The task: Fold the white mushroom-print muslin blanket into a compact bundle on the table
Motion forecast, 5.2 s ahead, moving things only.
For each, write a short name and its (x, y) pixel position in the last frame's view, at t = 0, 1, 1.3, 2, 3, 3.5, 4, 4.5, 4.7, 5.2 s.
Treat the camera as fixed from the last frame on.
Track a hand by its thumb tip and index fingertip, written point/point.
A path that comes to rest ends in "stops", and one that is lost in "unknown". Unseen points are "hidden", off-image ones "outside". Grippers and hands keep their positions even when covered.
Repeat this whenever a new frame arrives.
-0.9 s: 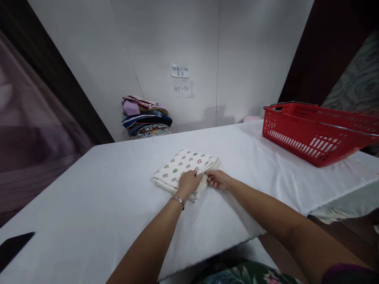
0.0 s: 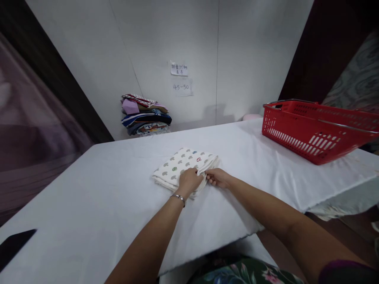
left hand: (200, 176)/(198, 177) (200, 176)/(199, 174) (202, 173)/(199, 177) (193, 168)/(188, 164) (190, 161)/(187, 158) (184, 160)/(181, 155) (198, 155)/(195, 149) (201, 153)/(198, 147) (202, 155)/(201, 149) (204, 156)/(202, 149)
right hand: (205, 172)/(207, 175) (204, 173)/(206, 175) (203, 173)/(206, 176) (204, 174)/(208, 177) (210, 160)/(214, 162) (212, 160)/(216, 162) stops

